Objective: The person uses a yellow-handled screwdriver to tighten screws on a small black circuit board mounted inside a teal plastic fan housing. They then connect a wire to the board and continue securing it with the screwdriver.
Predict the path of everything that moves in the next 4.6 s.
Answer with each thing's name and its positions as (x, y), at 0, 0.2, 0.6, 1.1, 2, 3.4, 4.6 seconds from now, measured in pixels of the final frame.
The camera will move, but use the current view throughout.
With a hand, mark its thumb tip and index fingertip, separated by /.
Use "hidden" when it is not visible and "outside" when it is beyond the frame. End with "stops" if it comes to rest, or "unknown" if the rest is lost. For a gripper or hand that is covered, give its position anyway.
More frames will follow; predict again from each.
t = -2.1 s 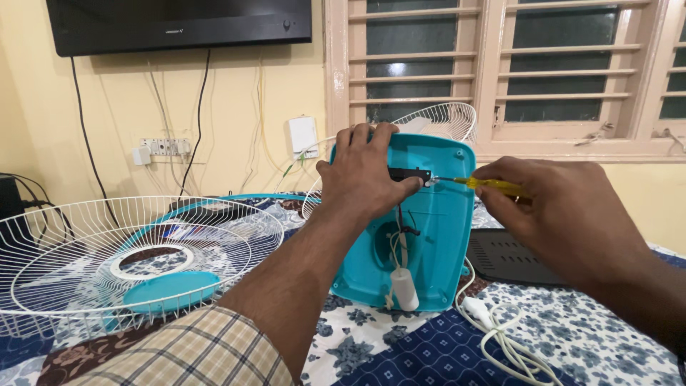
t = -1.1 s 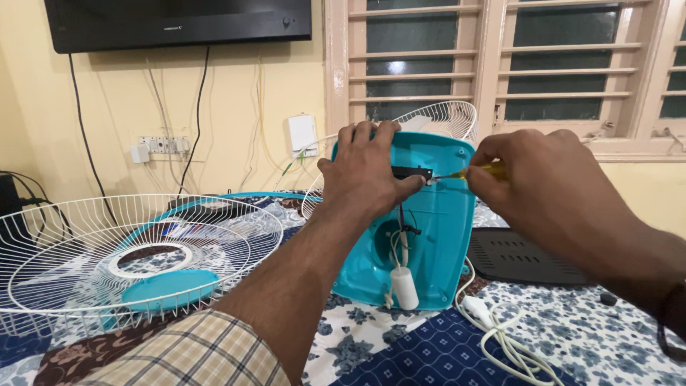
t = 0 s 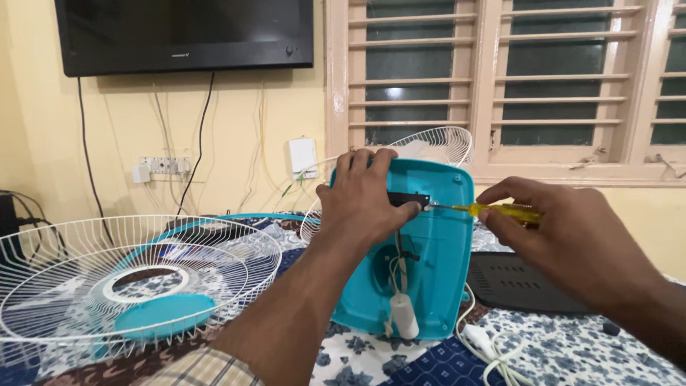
right hand: (493, 223)/(494, 213) (484, 216)/(487, 202) (493, 218)/(495, 204) (501, 226)/(508, 217) (480, 217)/(486, 204) (496, 221)/(501, 222) (468, 216)/(473, 206)

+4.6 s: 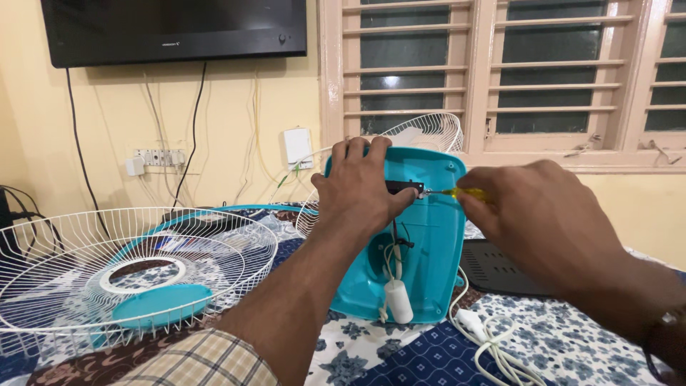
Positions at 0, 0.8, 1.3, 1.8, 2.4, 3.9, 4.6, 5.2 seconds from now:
yellow-handled screwdriver: (469, 194) (462, 221) (493, 197) (475, 199) (475, 192) (480, 198) (477, 197) (467, 194)
right hand: (463, 204)/(469, 194) (489, 220)/(468, 231) (496, 206)/(498, 197) (478, 213)/(479, 192) (470, 194)/(474, 190) (484, 212)/(489, 196) (480, 207)/(485, 196) (467, 189)/(476, 202)

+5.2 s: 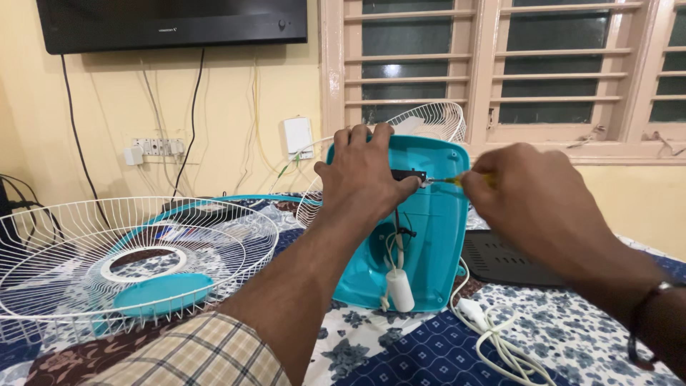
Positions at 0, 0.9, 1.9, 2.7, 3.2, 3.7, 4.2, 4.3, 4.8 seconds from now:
yellow-handled screwdriver: (467, 180) (477, 191) (467, 172) (482, 202) (476, 185) (473, 182) (469, 184) (468, 189) (474, 200)
right hand: (468, 175)/(476, 189) (479, 198)/(480, 187) (463, 183)/(470, 174) (516, 205)/(492, 214) (490, 206)/(492, 193) (475, 194)/(482, 181) (474, 185)/(482, 190) (473, 190)/(483, 200) (494, 197)/(479, 225)

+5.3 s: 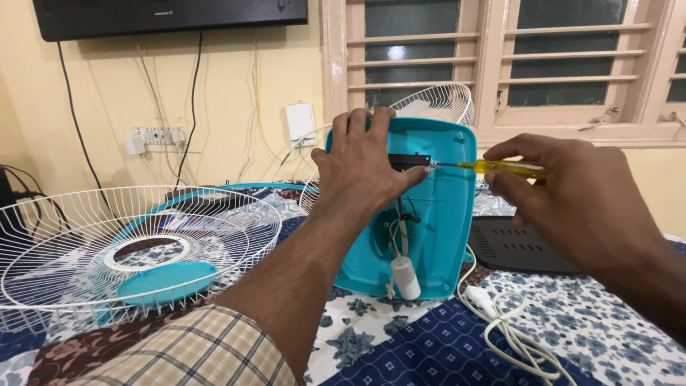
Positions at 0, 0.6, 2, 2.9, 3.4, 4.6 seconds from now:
yellow-handled screwdriver: (491, 166) (485, 166) (484, 188) (490, 165) (489, 164) (477, 170)
right hand: (494, 180)/(495, 162) (495, 180)/(497, 164) (504, 182)/(492, 197) (498, 176)/(495, 162) (489, 171)/(493, 158) (487, 163)/(511, 201)

